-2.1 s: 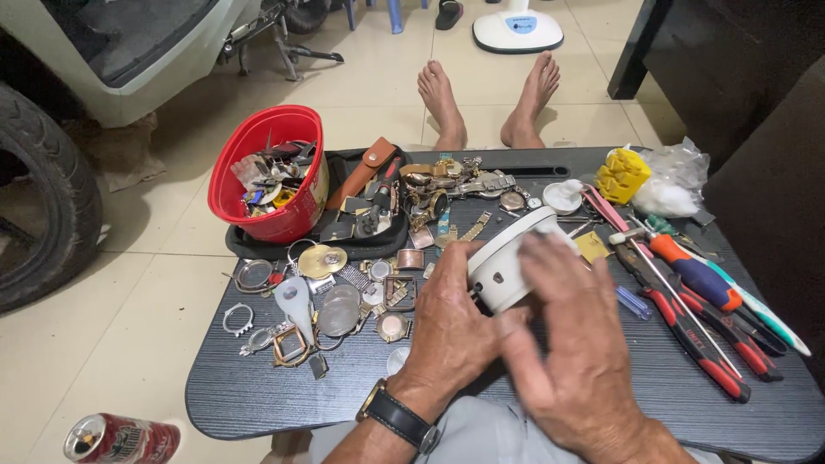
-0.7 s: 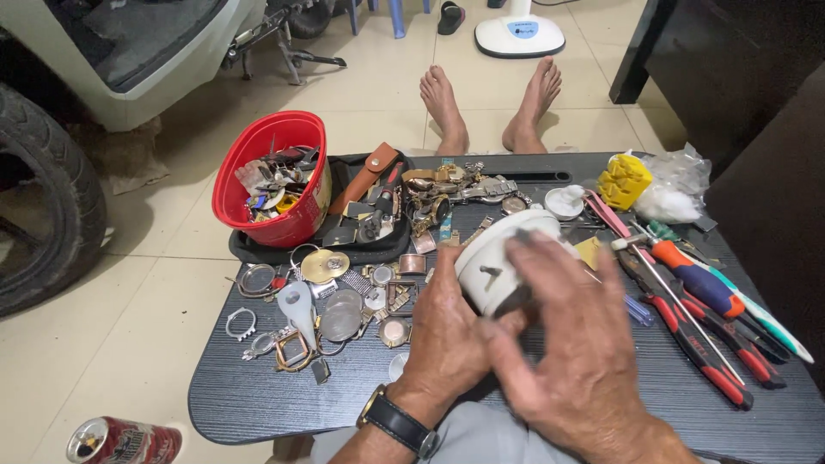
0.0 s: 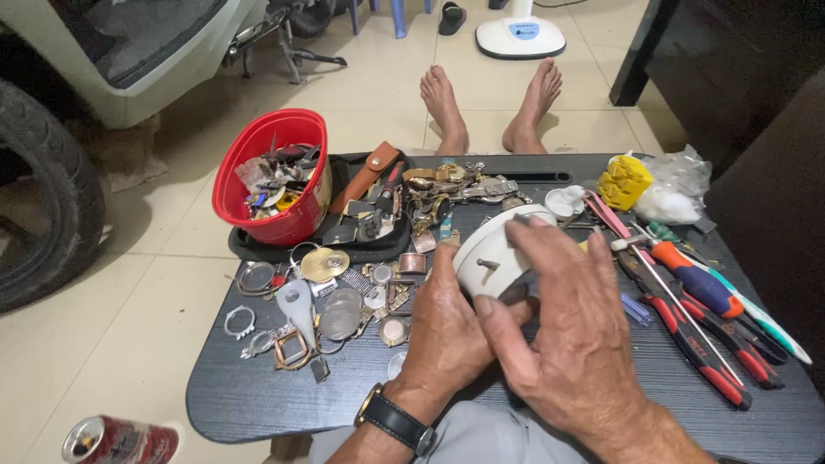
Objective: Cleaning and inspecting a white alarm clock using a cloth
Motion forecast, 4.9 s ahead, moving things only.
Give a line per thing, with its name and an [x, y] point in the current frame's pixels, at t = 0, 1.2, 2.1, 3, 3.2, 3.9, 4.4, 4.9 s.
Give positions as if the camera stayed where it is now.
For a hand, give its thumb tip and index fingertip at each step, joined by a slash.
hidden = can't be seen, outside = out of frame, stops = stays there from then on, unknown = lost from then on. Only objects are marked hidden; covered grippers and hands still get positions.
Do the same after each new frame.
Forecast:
small grey and yellow cleaning cloth: [521, 223] hidden hidden hidden hidden hidden hidden [558, 243]
left hand: [525, 308]/[477, 261] [522, 300]/[472, 252] [521, 306]/[473, 262] [529, 306]/[473, 246] [527, 308]/[477, 250] [525, 308]/[476, 253] [528, 309]/[468, 233] [534, 316]/[483, 229]
right hand: [486, 312]/[515, 232] [486, 293]/[504, 224] [470, 342]/[512, 246] [576, 260]/[594, 209] [585, 252]/[598, 191] [580, 259]/[595, 221] stops

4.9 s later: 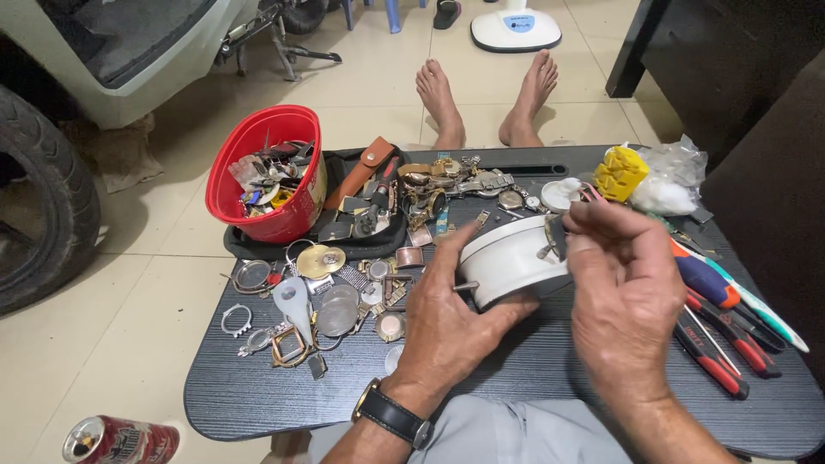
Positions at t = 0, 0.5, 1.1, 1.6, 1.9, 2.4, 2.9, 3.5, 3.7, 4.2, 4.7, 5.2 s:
small grey and yellow cleaning cloth: [556, 235] [520, 230] [535, 225] [534, 228] [534, 230] [533, 234] [566, 228] [538, 249] [542, 239] [550, 218] hidden hidden
left hand: [532, 308]/[480, 223] [520, 310]/[480, 240] [508, 311]/[476, 253] [519, 305]/[480, 247] [523, 306]/[481, 251] [505, 304]/[479, 259] [524, 307]/[479, 251] stops
right hand: [578, 249]/[592, 211] [531, 282]/[520, 243] [531, 298]/[527, 249] [564, 280]/[572, 240] [559, 286]/[572, 235] [507, 306]/[528, 237] [562, 270]/[582, 215] [525, 329]/[560, 245] [546, 287]/[583, 230] [534, 275]/[561, 207] [562, 269]/[570, 226] [562, 256]/[575, 223]

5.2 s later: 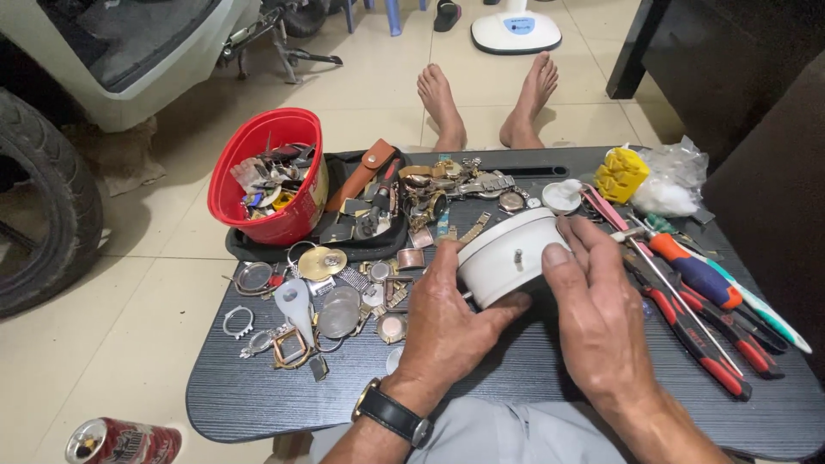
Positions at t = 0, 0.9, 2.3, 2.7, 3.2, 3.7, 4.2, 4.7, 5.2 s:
left hand: [521, 306]/[478, 251] [518, 308]/[473, 254] [514, 305]/[476, 253] [523, 306]/[474, 257] [515, 310]/[476, 255] [507, 309]/[475, 254] [515, 311]/[478, 257] [515, 311]/[478, 253] [504, 314]/[474, 251]
right hand: [560, 256]/[573, 223] [544, 284]/[566, 230] [563, 270]/[583, 235] [541, 281]/[563, 224] [510, 341]/[531, 253] [512, 366]/[529, 274] [536, 270]/[566, 211] [547, 262]/[562, 273] [520, 284]/[537, 259]

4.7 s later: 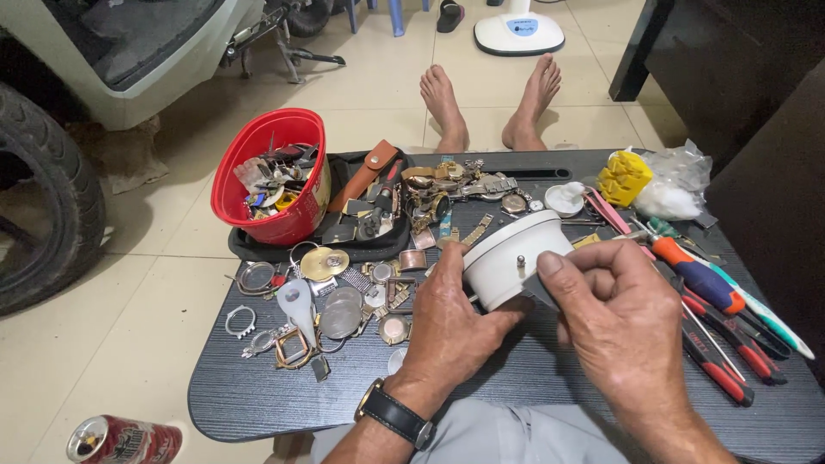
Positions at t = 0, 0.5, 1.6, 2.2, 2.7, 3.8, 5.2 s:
small grey and yellow cleaning cloth: [541, 289] [527, 281] [559, 259] [523, 242] [542, 229] [586, 254] [579, 244]
right hand: [552, 266]/[567, 276] [524, 287]/[542, 262] [569, 252]/[578, 248] [523, 253]/[546, 243] [540, 244]/[571, 242] [593, 243]/[581, 248] [585, 239]/[605, 229]

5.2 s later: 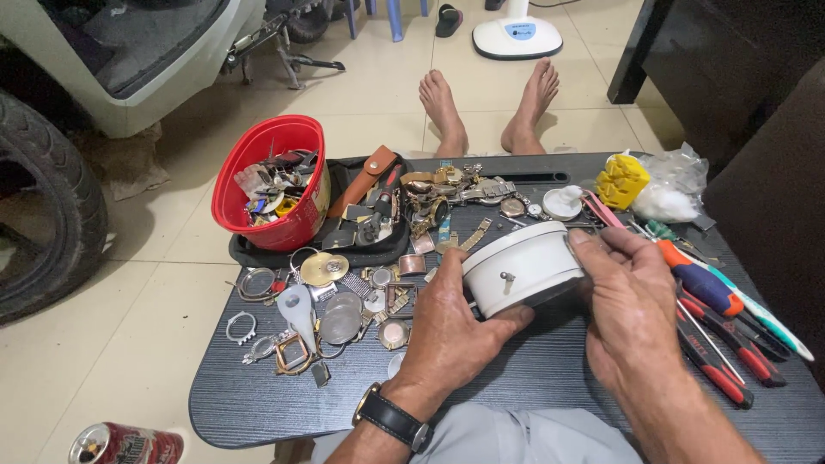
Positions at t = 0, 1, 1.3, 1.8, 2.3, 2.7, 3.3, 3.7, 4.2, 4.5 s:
white round alarm clock: [523, 272] [515, 263] [513, 260] [515, 256] [511, 250] [503, 249] [501, 248] [498, 247] stops
small grey and yellow cleaning cloth: [576, 245] [556, 241] [559, 243] [568, 234] [558, 220] [518, 242] [506, 242] [503, 231] [507, 231] [519, 216]
left hand: [524, 319]/[487, 264] [522, 304]/[479, 248] [520, 304]/[479, 247] [527, 310]/[476, 253] [519, 301]/[487, 247] [526, 307]/[467, 245] [517, 293]/[469, 255] [504, 286]/[466, 255] [495, 280]/[465, 252] [512, 284]/[465, 256]
right hand: [582, 239]/[601, 229] [570, 233]/[578, 198] [574, 238]/[595, 213] [581, 230]/[567, 216] [571, 213]/[571, 193] [531, 231]/[534, 205] [511, 228]/[531, 235] [494, 257]/[494, 235] [484, 270]/[487, 239] [511, 243]/[522, 204]

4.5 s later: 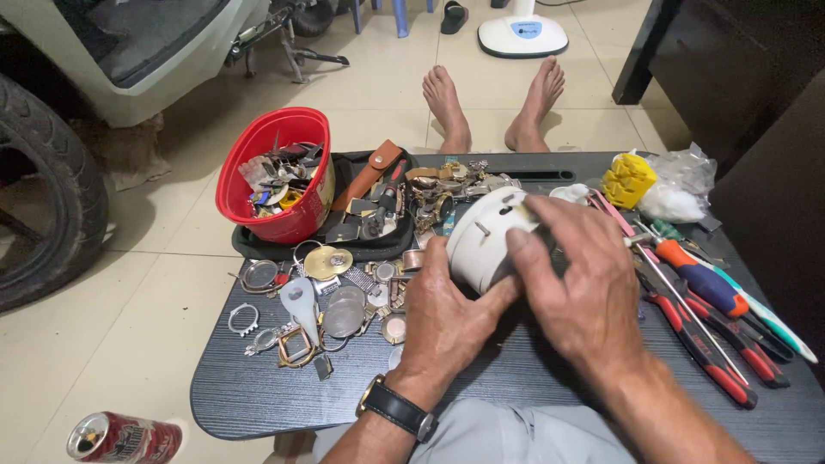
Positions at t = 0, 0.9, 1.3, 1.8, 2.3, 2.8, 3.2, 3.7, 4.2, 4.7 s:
small grey and yellow cleaning cloth: [526, 213] [526, 200] [531, 201] [537, 203] [519, 219] [531, 200] [528, 199] [515, 236] [515, 222] [546, 227]
right hand: [518, 239]/[529, 201] [529, 226]/[528, 199] [539, 223]/[533, 204] [541, 245]/[543, 205] [523, 260]/[520, 210] [533, 220]/[531, 194] [522, 220]/[531, 186] [493, 293]/[507, 236] [477, 279]/[488, 225] [540, 245]/[547, 202]

